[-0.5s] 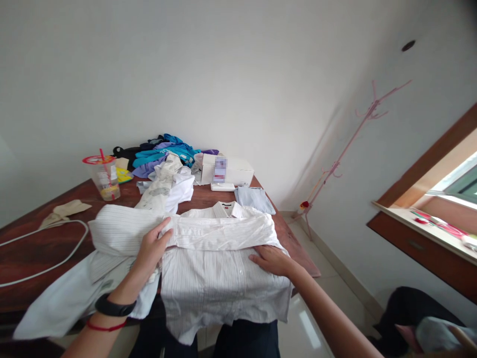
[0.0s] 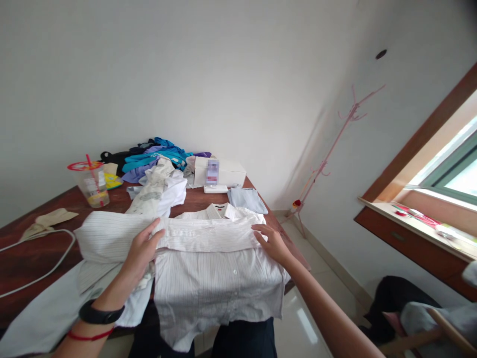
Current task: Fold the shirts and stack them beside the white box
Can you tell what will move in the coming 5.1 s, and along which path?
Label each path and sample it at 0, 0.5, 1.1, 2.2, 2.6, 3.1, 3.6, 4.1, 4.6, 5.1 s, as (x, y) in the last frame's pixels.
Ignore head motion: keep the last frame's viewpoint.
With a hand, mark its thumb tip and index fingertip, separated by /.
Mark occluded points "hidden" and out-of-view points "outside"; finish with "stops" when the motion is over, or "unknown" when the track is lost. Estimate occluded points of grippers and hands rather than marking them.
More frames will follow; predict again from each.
white pinstriped shirt: (216, 264) (216, 265) (215, 264) (217, 264) (213, 269) (208, 268) (207, 270) (204, 271) (204, 269) (204, 258)
right hand: (255, 233)/(250, 230) (245, 241)/(243, 229) unknown

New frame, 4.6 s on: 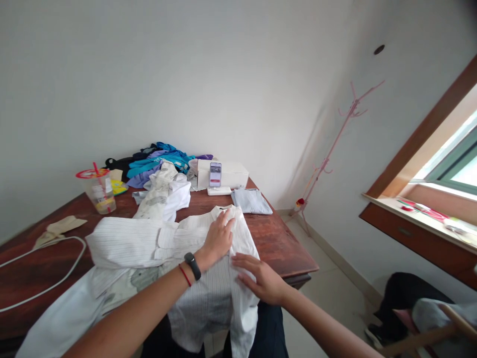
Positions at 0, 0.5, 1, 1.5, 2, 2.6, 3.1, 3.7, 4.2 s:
white pinstriped shirt: (212, 271) (211, 260) (213, 259) (213, 251) (223, 250) (225, 249) (220, 245) (221, 243) (224, 245)
left hand: (229, 231)/(238, 219) (239, 231)/(243, 223) (238, 231)/(242, 220) (224, 217)/(227, 209) (217, 208)/(218, 202) (228, 222)/(234, 212) (249, 248)/(265, 240) (257, 265)/(253, 233) (256, 252)/(254, 235)
right hand: (239, 280)/(229, 265) (229, 274)/(223, 246) (248, 251)/(244, 242) (252, 255)/(247, 239) (274, 259)/(270, 249) (299, 263)/(299, 270) (260, 283)/(261, 271) (277, 281)/(270, 280) (278, 305)/(269, 302)

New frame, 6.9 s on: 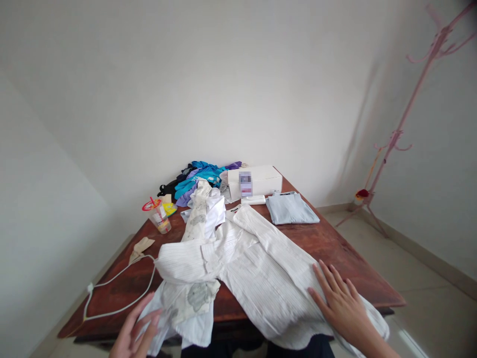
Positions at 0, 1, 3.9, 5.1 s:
white pinstriped shirt: (268, 264) (267, 269) (261, 288) (259, 276)
left hand: (155, 319)/(151, 298) (172, 293)/(148, 271) (74, 323)/(87, 328) (205, 246)/(194, 252)
right hand: (311, 291)/(314, 267) (314, 291)/(315, 267) (262, 298)/(254, 277) (258, 217)/(257, 212)

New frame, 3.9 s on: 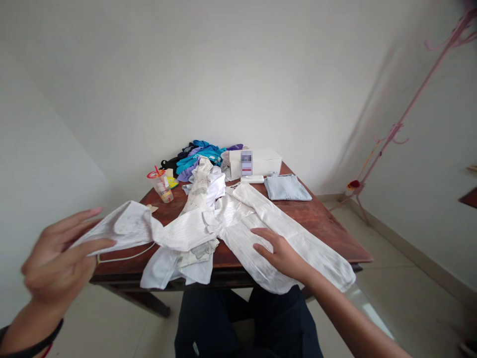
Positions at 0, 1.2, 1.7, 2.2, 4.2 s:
left hand: (102, 242)/(114, 245) (208, 207)/(197, 212) (209, 224)/(208, 202) (207, 209)/(205, 204) (232, 191)/(231, 188)
right hand: (256, 245)/(250, 232) (257, 184)/(257, 181) (258, 196)/(260, 193) unknown

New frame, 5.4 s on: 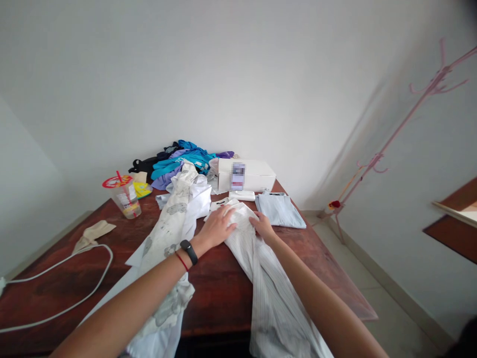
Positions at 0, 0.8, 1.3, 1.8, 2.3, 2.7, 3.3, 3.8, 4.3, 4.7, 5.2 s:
white pinstriped shirt: (262, 268) (275, 273) (272, 280) (280, 286) (279, 274) (278, 274) (277, 275) (286, 298) (273, 297) (268, 289) (262, 273)
left hand: (236, 226)/(236, 211) (250, 274)/(260, 260) (272, 327)/(284, 296) outside/(311, 348) (351, 324)/(346, 295) (266, 254)/(260, 229) (260, 255)/(252, 230) (265, 320)/(284, 287) outside/(323, 329) (334, 349)/(333, 321) (268, 285)/(289, 284)
right hand: (248, 218)/(248, 212) (263, 311)/(266, 308) (285, 295)/(286, 286) (319, 310)/(314, 314) (364, 341)/(358, 340) (354, 352)/outside (338, 339)/(347, 346) outside/(357, 335) (352, 322)/(334, 306) (347, 326)/(322, 297) (294, 264)/(297, 275)

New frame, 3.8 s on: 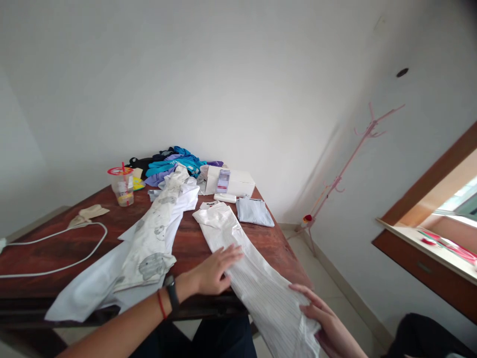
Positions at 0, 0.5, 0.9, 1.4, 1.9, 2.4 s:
white pinstriped shirt: (246, 264) (235, 255) (233, 251) (232, 250) (231, 249) (228, 249)
left hand: (229, 279)/(245, 255) (268, 307)/(263, 269) (266, 275)/(271, 268) (234, 253)/(251, 257) (252, 304)/(233, 261) (224, 277)/(230, 264)
right hand: (300, 304)/(291, 287) (280, 264)/(273, 260) (278, 267)/(268, 258) (257, 245)/(259, 255) (256, 246)/(257, 256) (247, 284)/(244, 260)

